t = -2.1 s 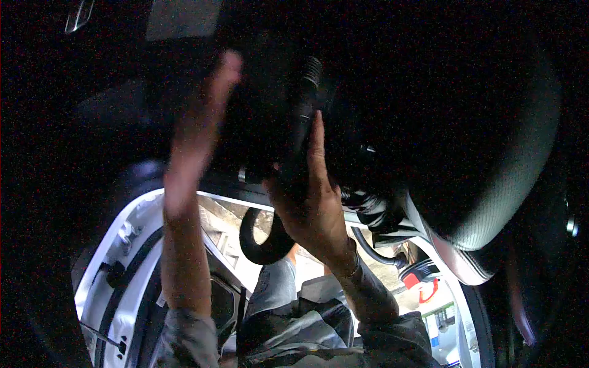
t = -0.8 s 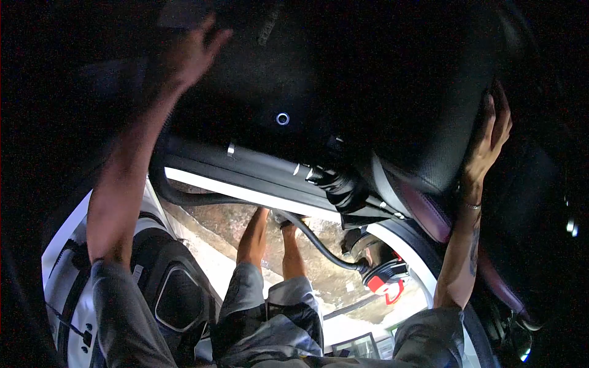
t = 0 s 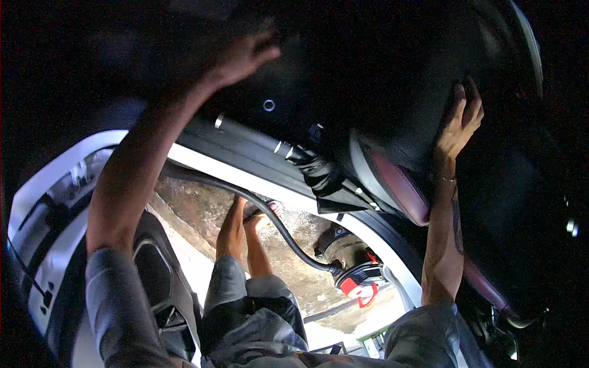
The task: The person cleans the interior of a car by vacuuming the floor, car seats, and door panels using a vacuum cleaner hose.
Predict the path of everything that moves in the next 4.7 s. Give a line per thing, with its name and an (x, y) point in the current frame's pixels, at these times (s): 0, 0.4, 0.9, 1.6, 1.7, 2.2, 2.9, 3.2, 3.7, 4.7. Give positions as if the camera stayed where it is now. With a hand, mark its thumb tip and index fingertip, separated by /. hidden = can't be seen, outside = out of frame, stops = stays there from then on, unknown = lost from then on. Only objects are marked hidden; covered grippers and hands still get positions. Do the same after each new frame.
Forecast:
black ribbed vacuum hose with nozzle: (179, 172) (189, 186) (176, 202) (161, 212) (175, 204) (164, 198) (163, 209) (172, 171) (156, 159) (160, 152)
left hand: (275, 52)/(268, 30) (247, 44)/(236, 29) (216, 62)/(205, 59) (158, 61)/(143, 62) (172, 60)/(154, 64) (149, 46)/(136, 49) (212, 81)/(200, 57) (198, 3)/outside outside outside

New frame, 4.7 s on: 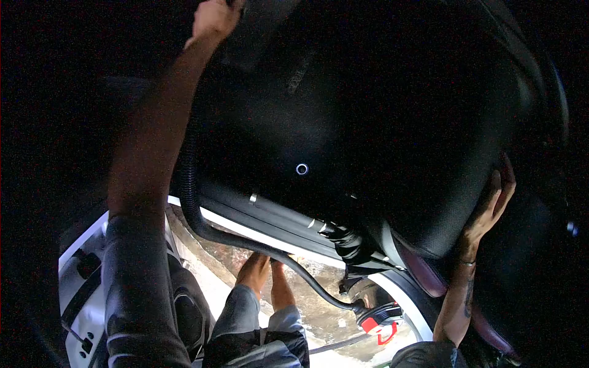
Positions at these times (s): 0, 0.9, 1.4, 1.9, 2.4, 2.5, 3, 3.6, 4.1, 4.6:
black ribbed vacuum hose with nozzle: (193, 216) (195, 225) (186, 208) (192, 211) (228, 230) (223, 217) (199, 207) (189, 222) (174, 244) (201, 291)
left hand: outside (167, 22)/(148, 18) outside/(189, 1) (336, 65)/(337, 26) (397, 50)/(382, 18) (364, 14)/outside outside (318, 101)/(310, 72) (244, 137)/(230, 110) (277, 208)/(252, 161)

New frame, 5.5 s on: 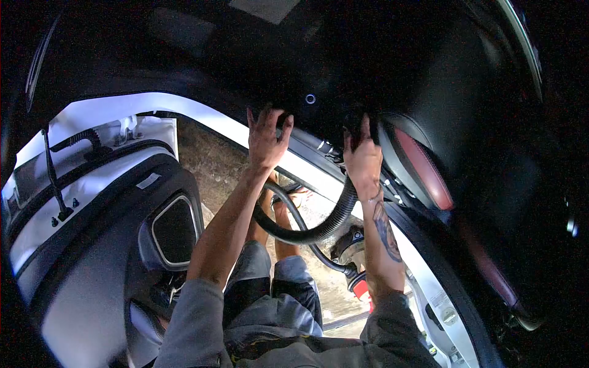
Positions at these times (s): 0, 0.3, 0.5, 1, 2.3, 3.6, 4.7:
black ribbed vacuum hose with nozzle: (299, 237) (294, 227) (298, 225) (323, 208) (290, 199) (312, 220) (310, 208)
black car floor mat: (299, 41) (299, 41) (299, 41) (299, 41) (299, 41) (305, 51) (307, 55)
left hand: (293, 122)/(283, 111) (292, 113)/(287, 107) (295, 109)/(290, 101) (298, 172)/(304, 174) (323, 336)/(312, 314) (298, 74)/(294, 73) (300, 111)/(308, 104)
right hand: (343, 132)/(366, 114) (330, 141)/(347, 118) (344, 136)/(361, 117) (336, 138)/(357, 115) (286, 84)/(296, 65) (357, 139)/(366, 130) (351, 144)/(364, 125)

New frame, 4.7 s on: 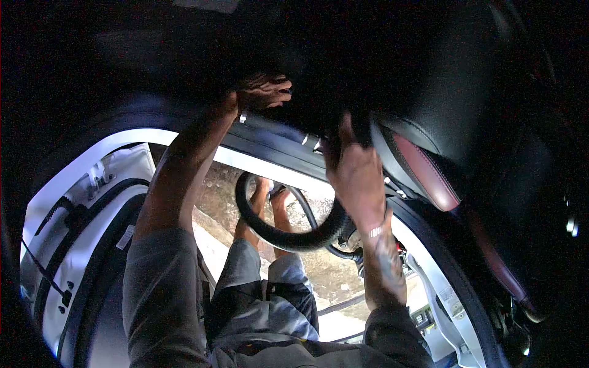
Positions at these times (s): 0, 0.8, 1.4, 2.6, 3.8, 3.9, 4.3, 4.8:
black ribbed vacuum hose with nozzle: (290, 242) (256, 175) (252, 163) (263, 229) (283, 242) (289, 258) (299, 249) (298, 253)
black car floor mat: (271, 41) (265, 38) (267, 23) (255, 3) (248, 16) (247, 19) (258, 22) (257, 29)
left hand: (276, 107)/(285, 97) (168, 43)/(157, 60) (161, 51)/(170, 49) outside (225, 41)/(229, 12) (225, 46)/(229, 16) (235, 47)/(227, 16) (239, 74)/(224, 60)
right hand: (333, 156)/(348, 127) (311, 92)/(346, 65) (339, 21)/(351, 18) (316, 141)/(333, 108) (329, 167)/(342, 130) (333, 169)/(342, 131) (334, 168)/(335, 128) (322, 144)/(316, 105)

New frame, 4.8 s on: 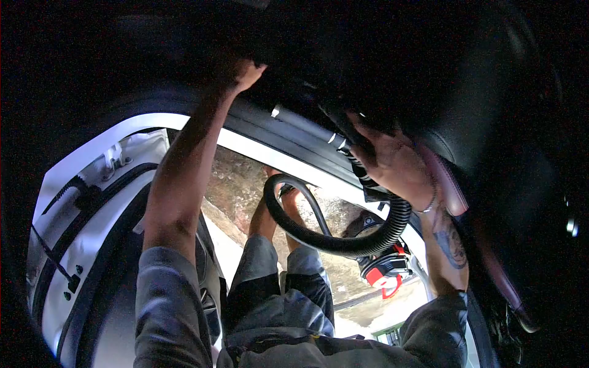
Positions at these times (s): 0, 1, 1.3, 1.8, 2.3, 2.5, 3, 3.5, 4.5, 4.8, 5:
black ribbed vacuum hose with nozzle: (327, 245) (344, 264) (359, 263) (347, 267) (340, 255) (322, 244) (305, 246) (303, 249) (286, 221) (278, 212) (294, 225)
black car floor mat: (290, 28) (295, 24) (298, 23) (298, 22) (300, 20) (299, 19) (298, 21) (292, 19) (294, 6) outside outside
right hand: (356, 144)/(354, 108) (357, 149)/(351, 115) (352, 132)/(341, 105) (357, 123)/(349, 93) (354, 127)/(346, 92) (361, 141)/(360, 110) (358, 141)/(371, 114) (340, 140)/(349, 106) (275, 94)/(277, 74) (276, 83)/(281, 66) (286, 89)/(289, 71)

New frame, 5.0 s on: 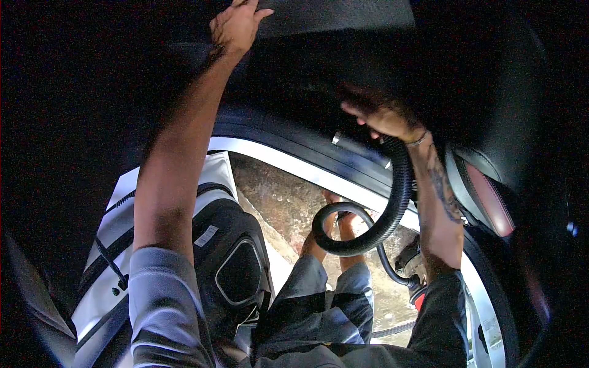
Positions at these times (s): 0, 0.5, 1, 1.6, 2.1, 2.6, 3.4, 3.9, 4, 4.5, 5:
black ribbed vacuum hose with nozzle: (350, 247) (340, 204) (325, 213) (347, 205) (312, 167) (301, 167) (340, 179) (324, 171) (325, 170) (324, 171) (309, 163)
black car floor mat: (322, 14) outside (282, 2) (276, 2) (246, 5) (236, 4) (240, 8) (236, 8) (235, 8) stops
left hand: (269, 11)/outside outside (248, 38)/(231, 49) (243, 36)/(230, 43) (230, 59)/(222, 68) (231, 64)/(225, 73) stops
right hand: (341, 116)/(342, 98) (295, 102)/(295, 72) (370, 158)/(377, 154) (395, 123)/(412, 102) (399, 39)/(409, 37) (360, 32)/(372, 27) (436, 36)/(429, 29) (449, 43)/(438, 33) (450, 40)/(437, 30) (446, 27)/(432, 20) (310, 25)/(319, 8)

